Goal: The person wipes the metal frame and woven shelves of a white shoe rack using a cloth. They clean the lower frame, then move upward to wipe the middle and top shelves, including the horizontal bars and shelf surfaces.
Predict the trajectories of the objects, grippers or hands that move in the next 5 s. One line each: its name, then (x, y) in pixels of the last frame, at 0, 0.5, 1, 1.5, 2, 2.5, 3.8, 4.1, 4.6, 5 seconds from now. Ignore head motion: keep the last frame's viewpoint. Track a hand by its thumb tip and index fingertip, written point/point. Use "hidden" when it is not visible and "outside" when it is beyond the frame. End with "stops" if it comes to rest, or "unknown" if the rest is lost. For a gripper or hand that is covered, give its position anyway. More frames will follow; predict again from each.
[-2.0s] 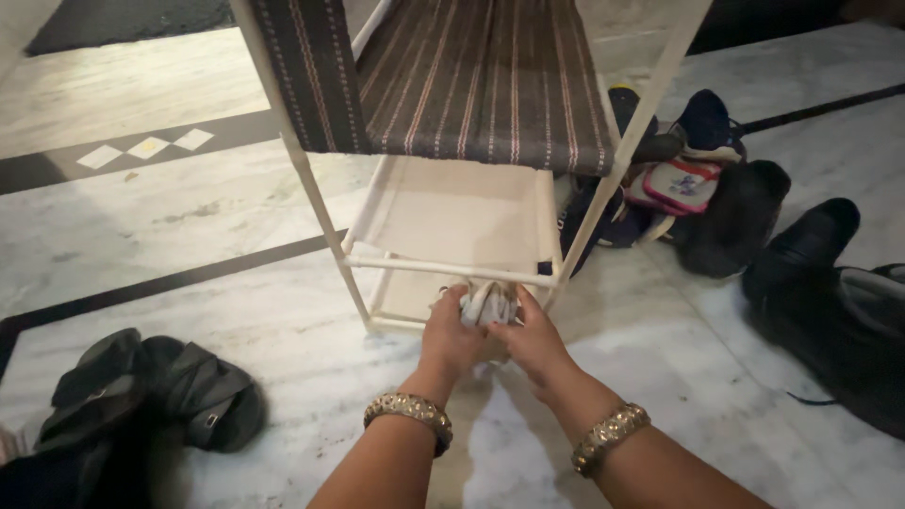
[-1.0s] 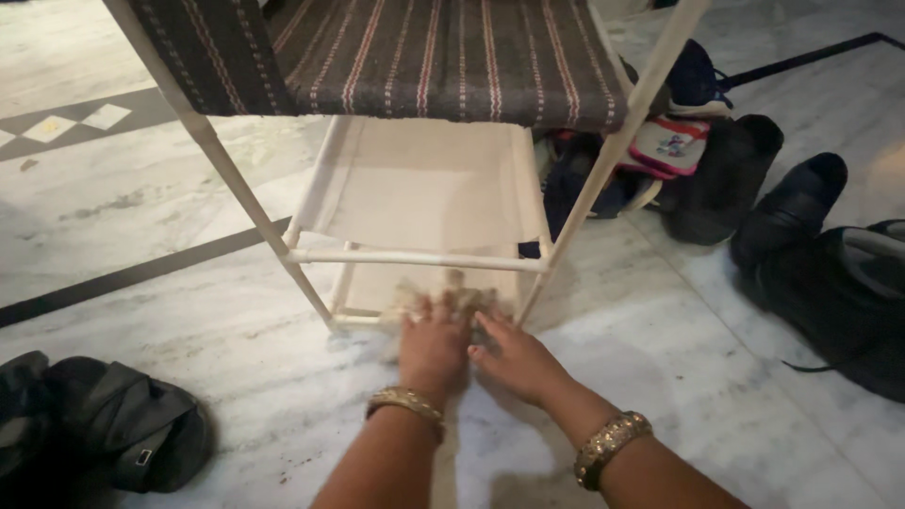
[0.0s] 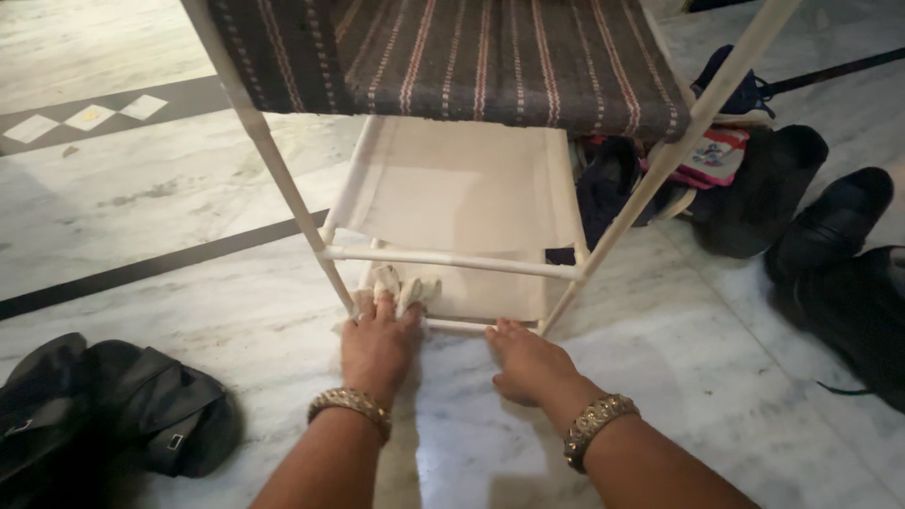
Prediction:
white cleaning cloth: (396, 294) (463, 303) (396, 299) (374, 284) (298, 266) (339, 249) (335, 291) (316, 216) (321, 217) (327, 236)
left hand: (406, 333)/(418, 306) (467, 363)/(480, 315) (408, 340)/(419, 318) (367, 310)/(370, 275) (257, 262)/(246, 250) (335, 275)/(300, 210) (328, 258)/(309, 239) (298, 191)/(269, 162) (328, 207)/(295, 176) (339, 237)/(319, 208)
right hand: (502, 380)/(492, 327) (495, 392)/(488, 328) (493, 391)/(490, 327) (422, 359)/(435, 305) (367, 277)/(366, 245) (419, 307)/(408, 228) (418, 320)/(414, 256) stops

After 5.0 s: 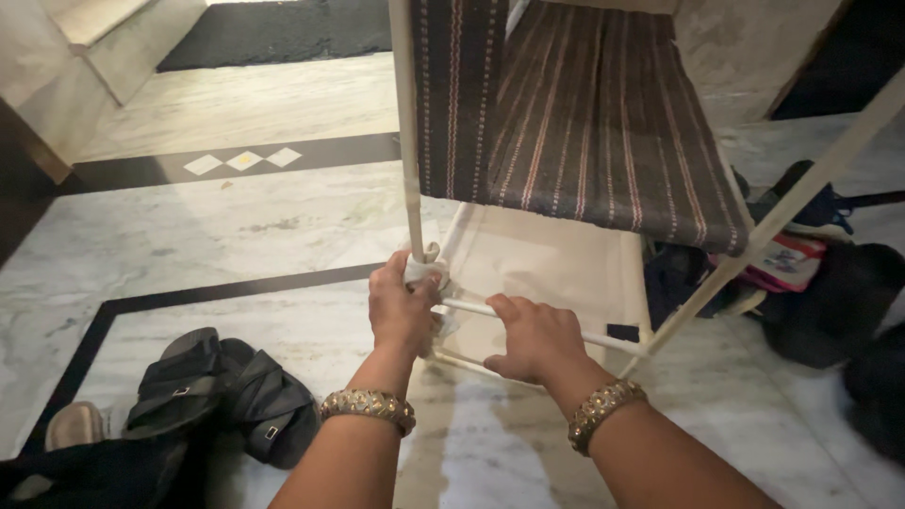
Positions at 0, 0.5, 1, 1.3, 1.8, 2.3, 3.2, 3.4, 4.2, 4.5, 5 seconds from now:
white cleaning cloth: (426, 276) (430, 233) (451, 301) (436, 296) (382, 174) (391, 185) (403, 150) (410, 179) (431, 229) (434, 236) (527, 241)
white shoe rack with striped fabric shelves: (568, 191) (568, 191) (568, 191) (568, 191) (568, 191) (568, 191) (568, 191) (568, 191) (568, 191) (568, 191) (590, 135)
left hand: (436, 278)/(422, 252) (433, 222)/(402, 193) (438, 291)/(417, 263) (435, 264)/(433, 268) (347, 144)/(376, 146) (319, 149)/(391, 166) (319, 129)/(399, 124) (341, 152)/(403, 159) (416, 232)/(428, 227) (423, 202)/(424, 185) (445, 170)/(452, 156)
right hand: (490, 366)/(494, 305) (491, 376)/(493, 306) (472, 352)/(477, 295) (428, 316)/(443, 231) (416, 189)/(369, 140) (402, 236)/(387, 222) (405, 229)/(407, 225) (416, 256)/(416, 245) (434, 290)/(416, 280) (463, 294)/(454, 286) (562, 271)/(538, 240)

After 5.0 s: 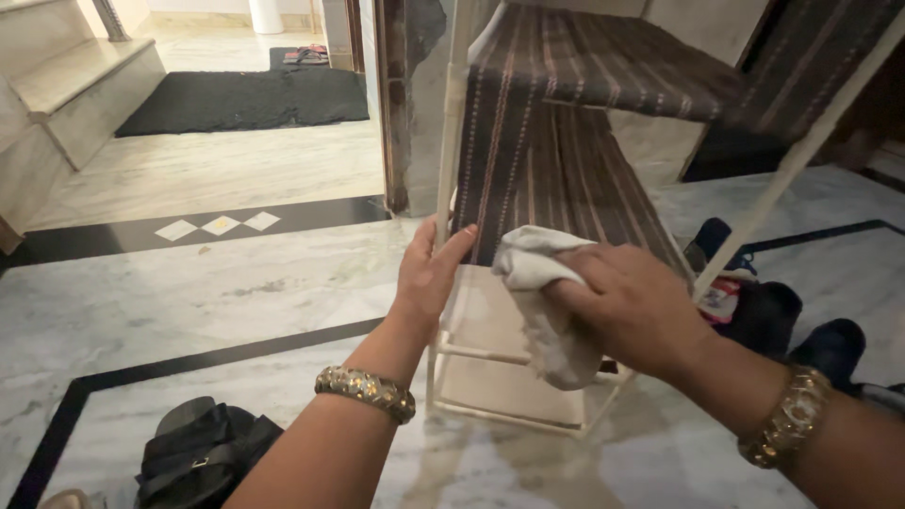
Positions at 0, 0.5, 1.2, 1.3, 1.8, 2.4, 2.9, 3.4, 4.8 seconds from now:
white cleaning cloth: (549, 290) (599, 285) (631, 291) (639, 292) (658, 293) (683, 290) (675, 290) (671, 290) (626, 243)
white shoe rack with striped fabric shelves: (580, 201) (580, 197) (616, 203) (622, 207) (631, 209) (611, 208) (605, 212) (593, 218) (512, 195)
left hand: (471, 232)/(471, 220) (472, 203)/(468, 210) (507, 223)/(493, 237) (516, 227)/(499, 240) (478, 197)/(491, 230) (469, 232)/(485, 233) (465, 242)/(485, 246) (461, 268)/(471, 277) (482, 265)/(472, 260)
right hand: (578, 313)/(558, 289) (642, 304)/(608, 257) (683, 304)/(633, 263) (687, 304)/(636, 263) (701, 309)/(668, 257) (714, 306)/(728, 245) (707, 298)/(710, 243) (698, 295)/(696, 245) (637, 243)/(649, 202)

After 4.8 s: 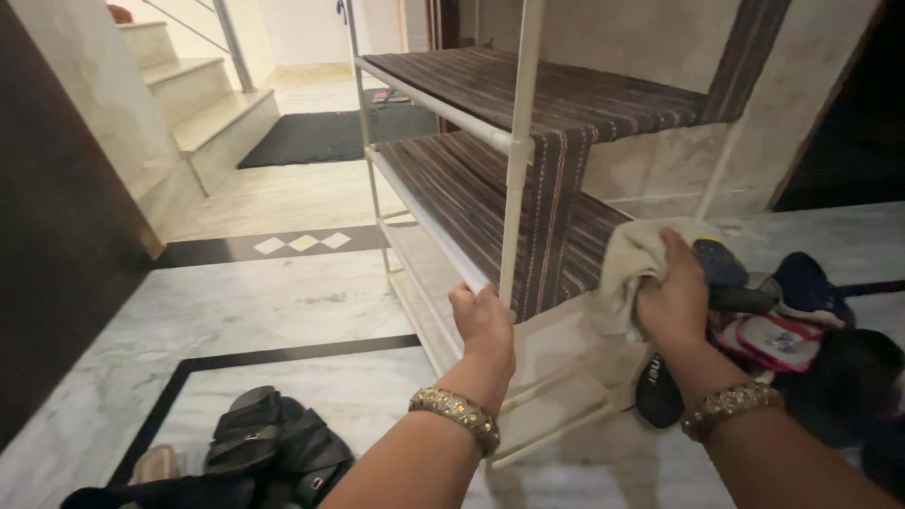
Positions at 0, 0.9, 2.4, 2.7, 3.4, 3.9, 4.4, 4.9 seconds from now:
white cleaning cloth: (639, 269) (708, 297) (676, 297) (734, 308) (753, 282) (716, 240) (619, 267) (466, 266)
white shoe rack with striped fabric shelves: (523, 219) (543, 210) (538, 204) (519, 201) (514, 202) (513, 208) (505, 204) (505, 204)
left hand: (488, 285)/(482, 280) (583, 272)/(555, 271) (585, 304)/(599, 272) (594, 299)/(611, 276) (531, 293)/(517, 242) (529, 312)/(524, 245) (473, 305)/(472, 235) (427, 296)/(433, 237)
right hand: (652, 269)/(664, 227) (705, 289)/(714, 247) (667, 297)/(708, 229) (723, 310)/(737, 258) (758, 295)/(815, 219) (688, 302)/(721, 202) (622, 289)/(628, 235) (455, 290)/(461, 234)

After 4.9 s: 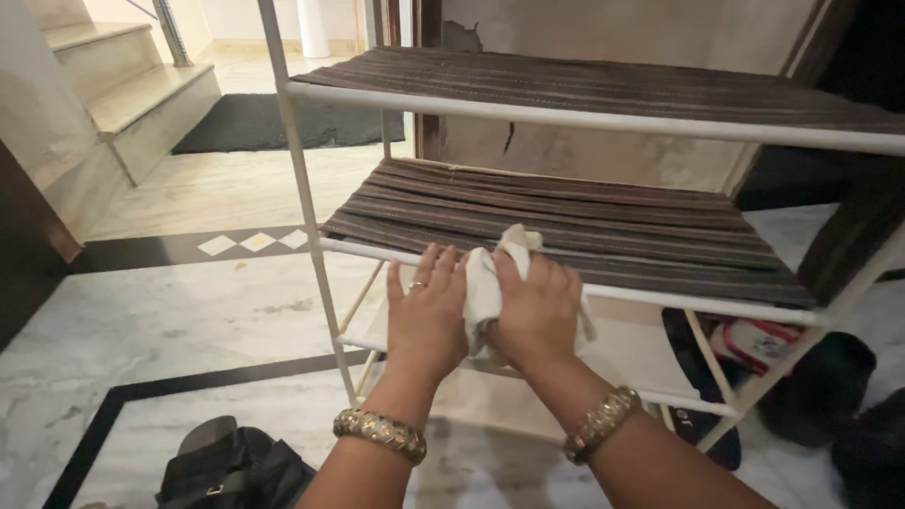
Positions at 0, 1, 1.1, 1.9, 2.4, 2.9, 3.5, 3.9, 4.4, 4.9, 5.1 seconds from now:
white cleaning cloth: (502, 287) (671, 306) (666, 305) (529, 283) (621, 313) (670, 322) (844, 220) (866, 233) outside outside outside
left hand: (456, 317)/(465, 254) (453, 313)/(466, 255) (457, 315)/(469, 255) (465, 311)/(467, 260) (454, 312)/(464, 260) (477, 337)/(464, 265) (706, 268)/(726, 209) (787, 229)/(855, 142) (814, 153)/outside (834, 72)/outside (797, 59)/outside
right hand: (488, 311)/(498, 253) (669, 322)/(677, 272) (655, 319)/(654, 271) (479, 319)/(477, 254) (655, 323)/(599, 276) (717, 344)/(657, 282) (832, 262)/(848, 194) (812, 265)/(884, 202) (849, 124)/outside outside outside

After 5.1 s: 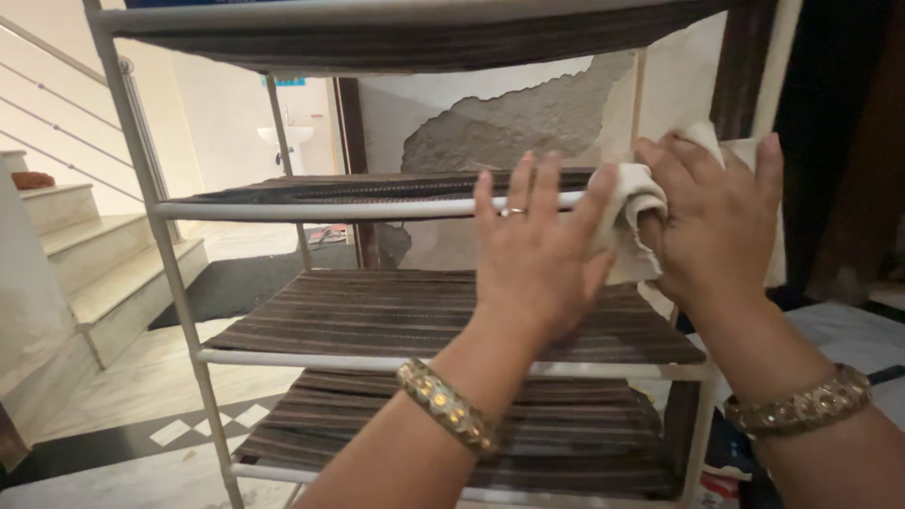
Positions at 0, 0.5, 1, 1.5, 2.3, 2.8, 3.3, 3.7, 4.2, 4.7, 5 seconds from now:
white cleaning cloth: (679, 205) (548, 227) (405, 236) (316, 236) (505, 243) (663, 233) (764, 50) (612, 56) (460, 49) (358, 55) (307, 43)
left hand: (610, 254)/(610, 160) (480, 260)/(449, 199) (342, 271)/(315, 211) (276, 285)/(236, 206) (470, 288)/(445, 218) (579, 253)/(553, 207) (602, 138)/outside (479, 135)/(473, 8) (353, 131)/(343, 10) (277, 144)/(251, 25) (249, 137)/(195, 33)
right hand: (635, 200)/(643, 145) (524, 217)/(532, 195) (371, 233)/(388, 218) (289, 267)/(236, 221) (521, 298)/(451, 233) (680, 249)/(629, 179) (717, 86)/outside (563, 63)/(574, 12) (408, 71)/(395, 4) (290, 97)/(265, 20) (228, 92)/(213, 25)

